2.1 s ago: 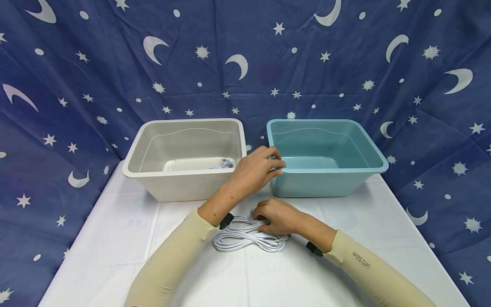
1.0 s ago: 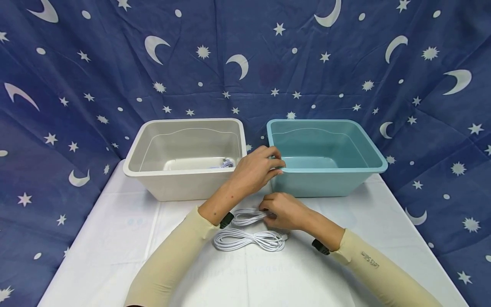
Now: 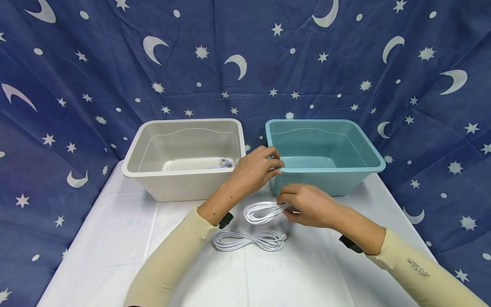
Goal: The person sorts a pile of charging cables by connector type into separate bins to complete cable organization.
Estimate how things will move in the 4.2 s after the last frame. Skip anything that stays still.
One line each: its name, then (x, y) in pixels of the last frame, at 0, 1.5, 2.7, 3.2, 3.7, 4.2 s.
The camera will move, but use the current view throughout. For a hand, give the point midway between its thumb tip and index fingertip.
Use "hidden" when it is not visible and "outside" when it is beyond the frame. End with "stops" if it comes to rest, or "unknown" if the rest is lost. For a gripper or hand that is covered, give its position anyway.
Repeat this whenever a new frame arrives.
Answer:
coiled white charging cable: (275, 210) (307, 164) (305, 162) (301, 161) stops
right hand: (282, 208) (314, 164) (317, 165) (311, 173) (301, 186) (286, 203)

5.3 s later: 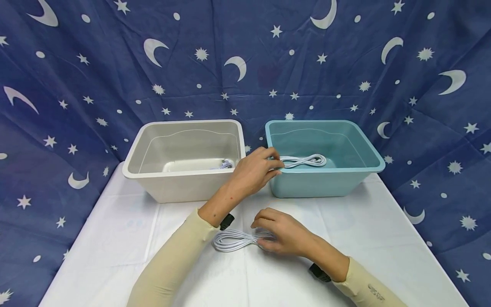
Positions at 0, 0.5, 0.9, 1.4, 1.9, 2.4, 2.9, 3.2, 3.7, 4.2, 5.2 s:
coiled white charging cable: (250, 240) (250, 240) (249, 240) (250, 240) (252, 238) (260, 234) (268, 229) (278, 224) (297, 202) (307, 183) (315, 156)
right hand: (254, 235) (247, 244) (248, 241) (250, 238) (253, 236) (261, 232) (270, 228) (281, 223) (301, 202) (311, 182) (320, 154)

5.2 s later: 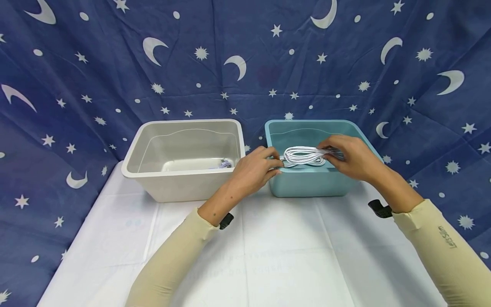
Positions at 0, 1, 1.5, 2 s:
coiled white charging cable: (315, 155) (306, 162) stops
left hand: (282, 170) (282, 170) (283, 170) (271, 181)
right hand: (319, 154) (321, 160) (320, 172) (320, 186)

